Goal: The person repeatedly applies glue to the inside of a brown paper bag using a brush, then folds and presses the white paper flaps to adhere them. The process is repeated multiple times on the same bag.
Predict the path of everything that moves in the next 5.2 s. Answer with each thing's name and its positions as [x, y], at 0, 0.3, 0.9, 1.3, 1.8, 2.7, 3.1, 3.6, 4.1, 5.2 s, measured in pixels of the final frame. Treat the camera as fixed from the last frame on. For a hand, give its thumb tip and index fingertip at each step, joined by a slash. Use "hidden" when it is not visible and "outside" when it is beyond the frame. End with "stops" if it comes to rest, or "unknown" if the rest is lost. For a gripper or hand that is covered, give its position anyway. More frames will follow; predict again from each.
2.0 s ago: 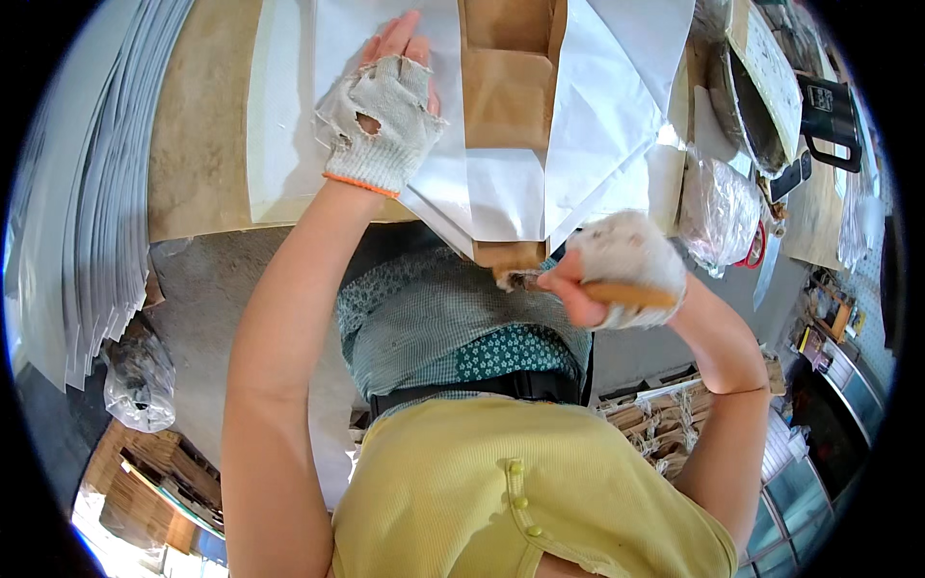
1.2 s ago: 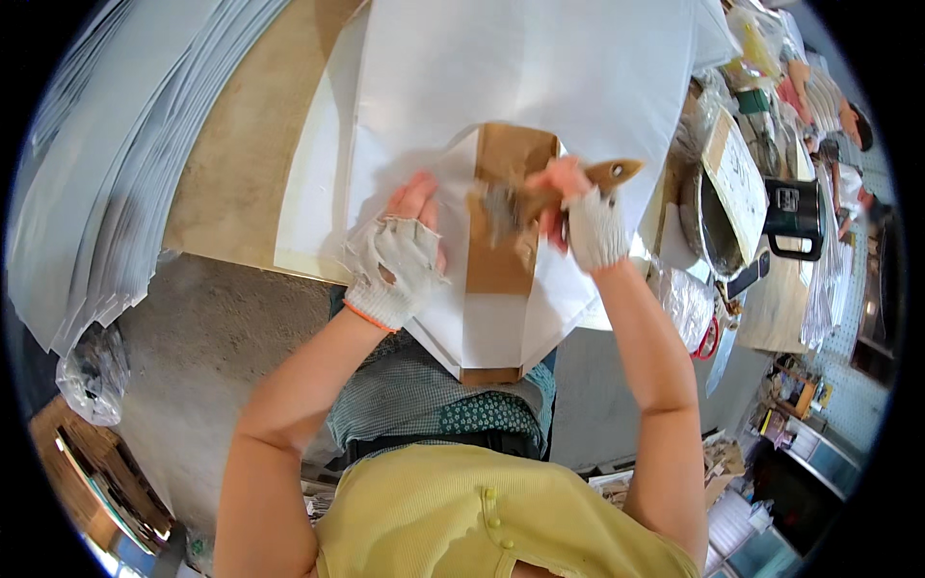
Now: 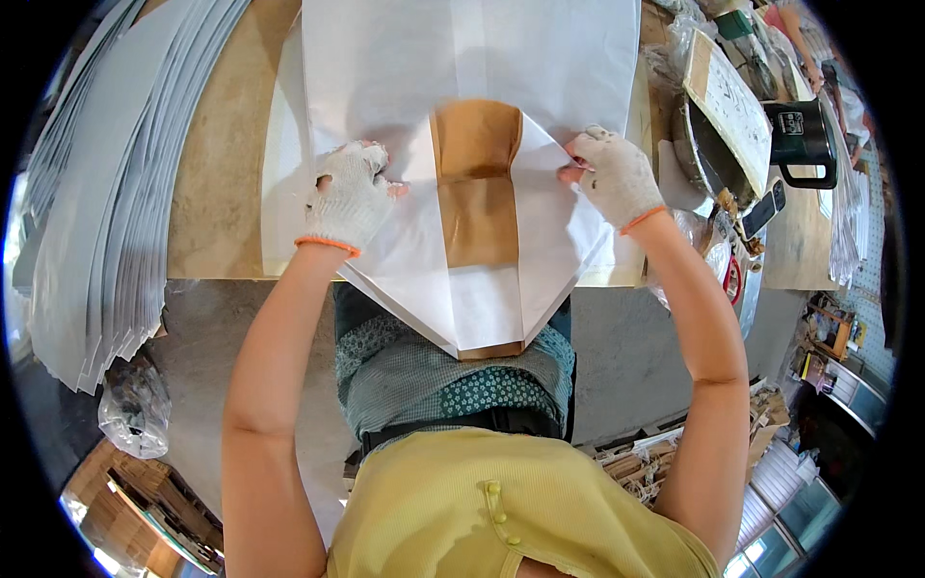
white paper bag with brown lining: [474, 123] [477, 137] [462, 167] [469, 132] [479, 128] [465, 54] hidden [86, 88] [160, 33] [160, 33]
white paper bag with brown lining: hidden hidden [489, 322] [489, 322] [489, 322] [489, 322] [489, 322] [489, 322] [471, 124] [471, 118]
left hand: [388, 192]/[382, 163] [393, 249]/[400, 209] [411, 302]/[424, 271] [428, 226]/[415, 223] [489, 261]/[496, 197] [476, 246]/[488, 207] [141, 120]/[142, 115] [187, 112]/[174, 119] [455, 289]/[463, 214] [392, 177]/[387, 141]
right hand: [572, 173]/[574, 155] [579, 218]/[564, 184] [545, 277]/[546, 269] [527, 218]/[540, 216] [516, 194]/[525, 180] [639, 140]/[636, 133] [613, 142]/[617, 150] [584, 179]/[583, 142] [514, 283]/[483, 219] [426, 211]/[435, 200]

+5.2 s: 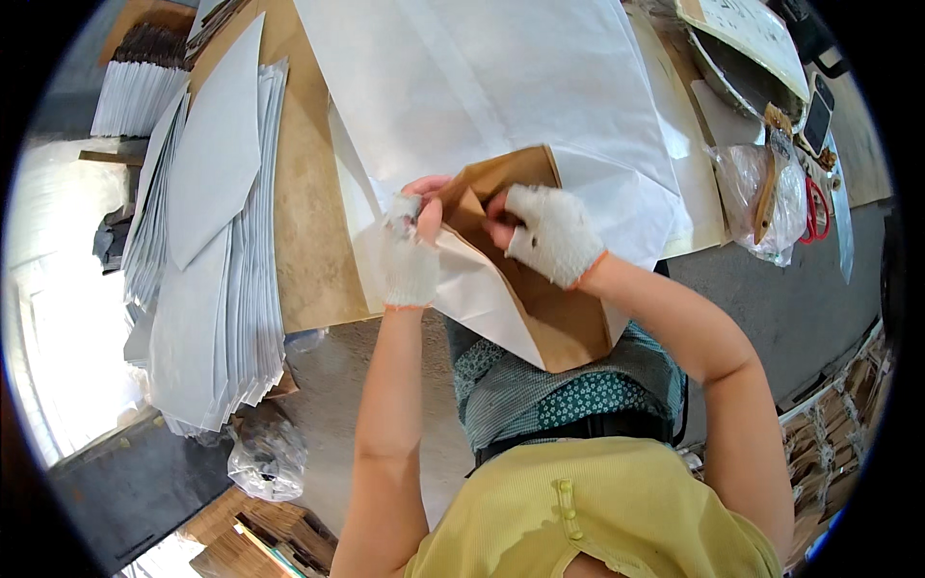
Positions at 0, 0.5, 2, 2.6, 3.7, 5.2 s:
wooden-handled glue brush: [770, 173] [770, 173] hidden hidden [779, 173] [620, 187]
white paper bag with brown lining: [499, 130] [491, 128] [492, 136] [512, 153] [506, 88] [489, 136]
left hand: [454, 203]/[441, 174] [505, 176]/[486, 185] [553, 168]/[548, 147] [471, 284]/[482, 217] [487, 284]/[476, 257] [525, 250]/[493, 201]
right hand: [493, 225]/[500, 213] [560, 190]/[567, 152] [591, 276]/[587, 258] [654, 202]/[625, 169] [784, 195]/[773, 166] [629, 197]/[624, 177]

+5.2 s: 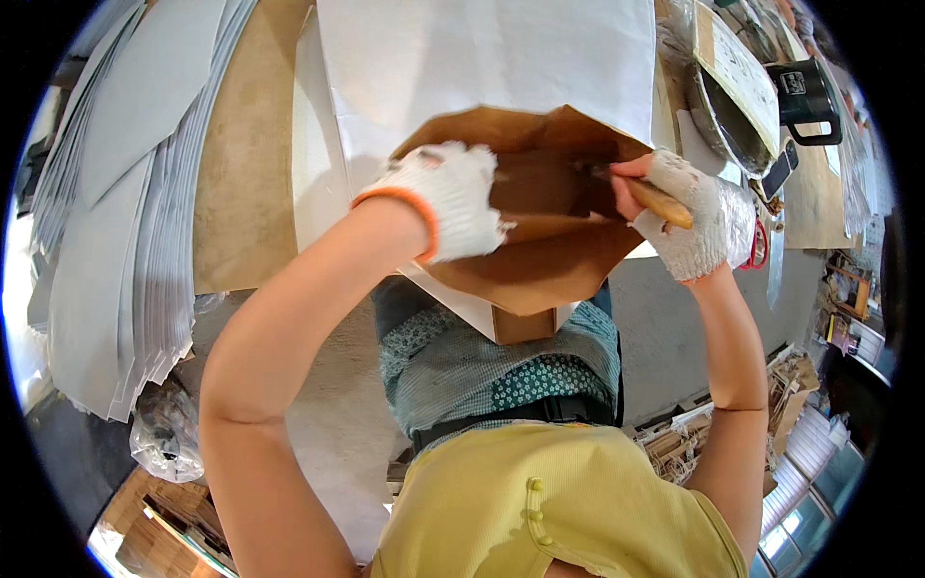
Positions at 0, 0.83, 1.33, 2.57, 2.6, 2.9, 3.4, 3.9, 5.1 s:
wooden-handled glue brush: [636, 188] [657, 181] [550, 104] [600, 204] [600, 203] [633, 164] [551, 271] [565, 202] [506, 129]
white paper bag with brown lining: [491, 101] [497, 109] [479, 104] [485, 118] [486, 116] [487, 83] [480, 76] [484, 83] [474, 111]
left hand: [496, 226]/[464, 169] [463, 158]/[455, 146] [455, 182]/[410, 128] [473, 269]/[473, 238] [482, 272]/[479, 240] [461, 205]/[435, 194] [454, 160]/[438, 153] [464, 159]/[451, 153] [476, 189]/[428, 117]
right hand: [619, 196]/[619, 178] [675, 174]/[651, 158] [584, 118]/[558, 105] [586, 149]/[551, 162] [588, 150]/[555, 162] [605, 164]/[587, 153] [543, 274]/[531, 261] [575, 188]/[568, 177] [590, 150]/[547, 118]

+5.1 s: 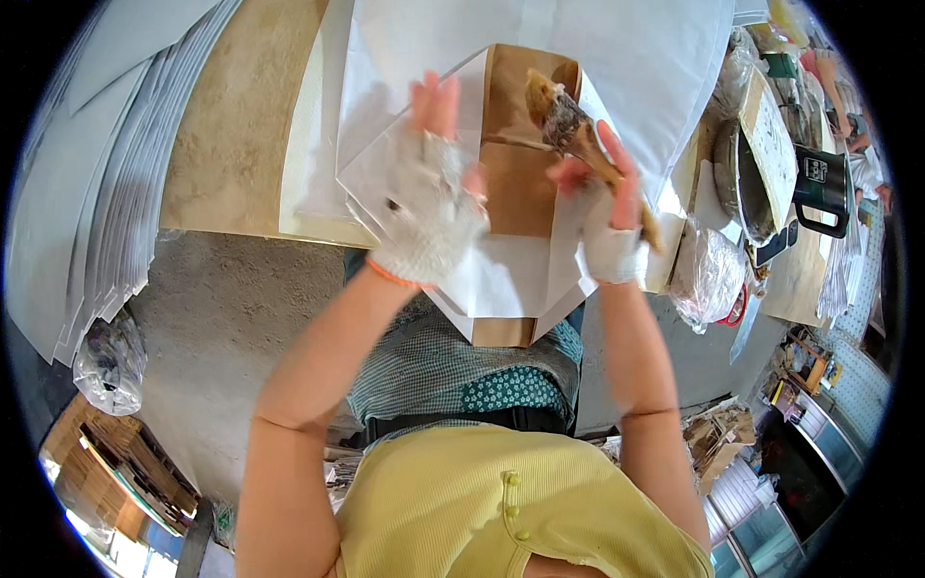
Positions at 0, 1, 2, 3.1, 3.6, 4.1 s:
wooden-handled glue brush: [585, 144] [563, 305] [567, 127] [735, 277] stops
white paper bag with brown lining: [520, 101] [539, 112] [527, 80] [530, 97] [522, 115] [523, 133]
left hand: [496, 183]/[470, 93] [457, 98]/[473, 61] [433, 189]/[434, 141] [420, 145]/[420, 92] [418, 200]/[425, 168] [434, 278]/[459, 251]
right hand: [628, 180]/[588, 131] [559, 321]/[552, 300] [564, 99]/[557, 116] [627, 168]/[628, 138] [608, 204]/[600, 169] [594, 287]/[590, 272]

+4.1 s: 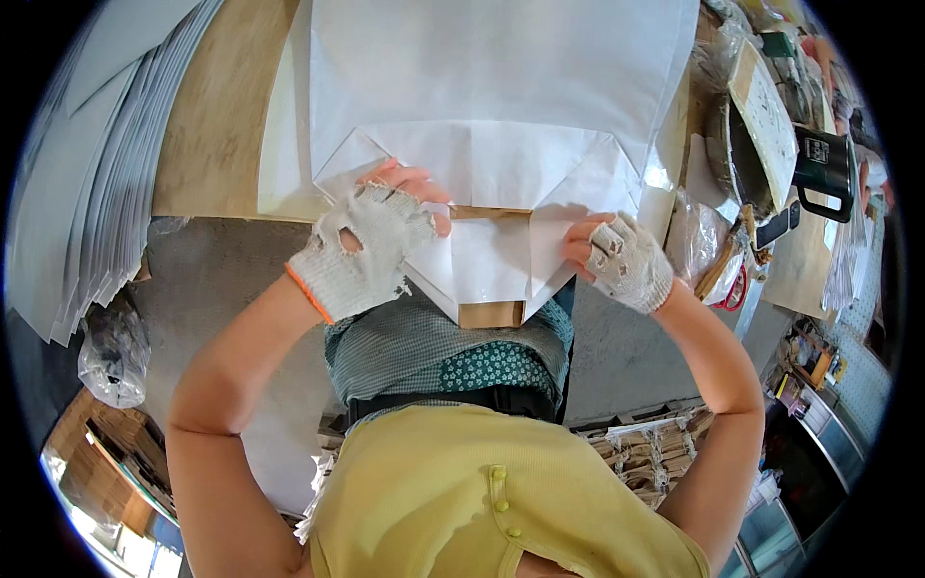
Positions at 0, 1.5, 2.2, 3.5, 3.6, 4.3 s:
white paper bag with brown lining: [494, 108] [494, 89] outside outside stops
white paper bag with brown lining: hidden [476, 294] [476, 294] [509, 96] stops
left hand: [408, 255]/[431, 227] [423, 225]/[430, 162] [187, 59]/[192, 39] [420, 247]/[448, 178] [434, 258]/[455, 177] [451, 140]/[443, 93]
right hand: [578, 265]/[572, 249] [470, 218]/[466, 168] [626, 161]/[625, 166] [568, 229]/[554, 179] [558, 237]/[548, 176] [568, 170]/[565, 169]

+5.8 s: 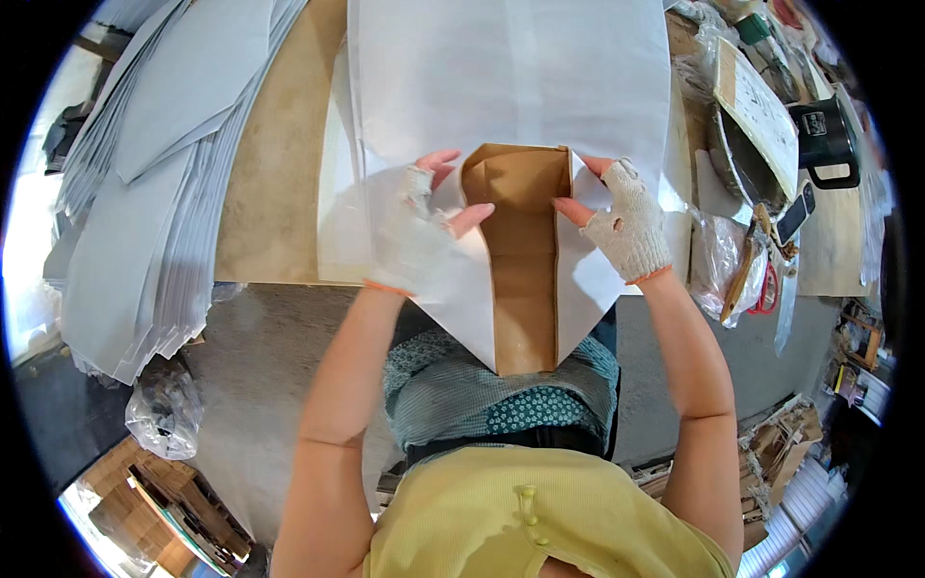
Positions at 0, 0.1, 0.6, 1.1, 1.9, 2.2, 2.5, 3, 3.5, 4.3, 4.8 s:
white paper bag with brown lining: [513, 130] [511, 132] [518, 133] [508, 139] [501, 153] [503, 150] [500, 145] [510, 136] [520, 133] [517, 140] [522, 144]
left hand: [489, 215]/[457, 156] [478, 216]/[451, 154] [466, 222]/[445, 156] [482, 213]/[445, 154] [456, 219]/[444, 161] [458, 217]/[446, 164] [433, 190]/[433, 163] [518, 186]/[507, 163] [526, 172]/[500, 175] [528, 177]/[507, 176] [527, 196]/[514, 182]
right hand: [563, 205]/[585, 163] [568, 210]/[588, 167] [608, 193]/[595, 165] [520, 222]/[521, 212] [463, 244]/[462, 260] [457, 260]/[454, 267] [486, 216]/[495, 206] [542, 225]/[550, 201] [575, 202]/[588, 172] [597, 194]/[596, 172] [609, 171]/[600, 165]

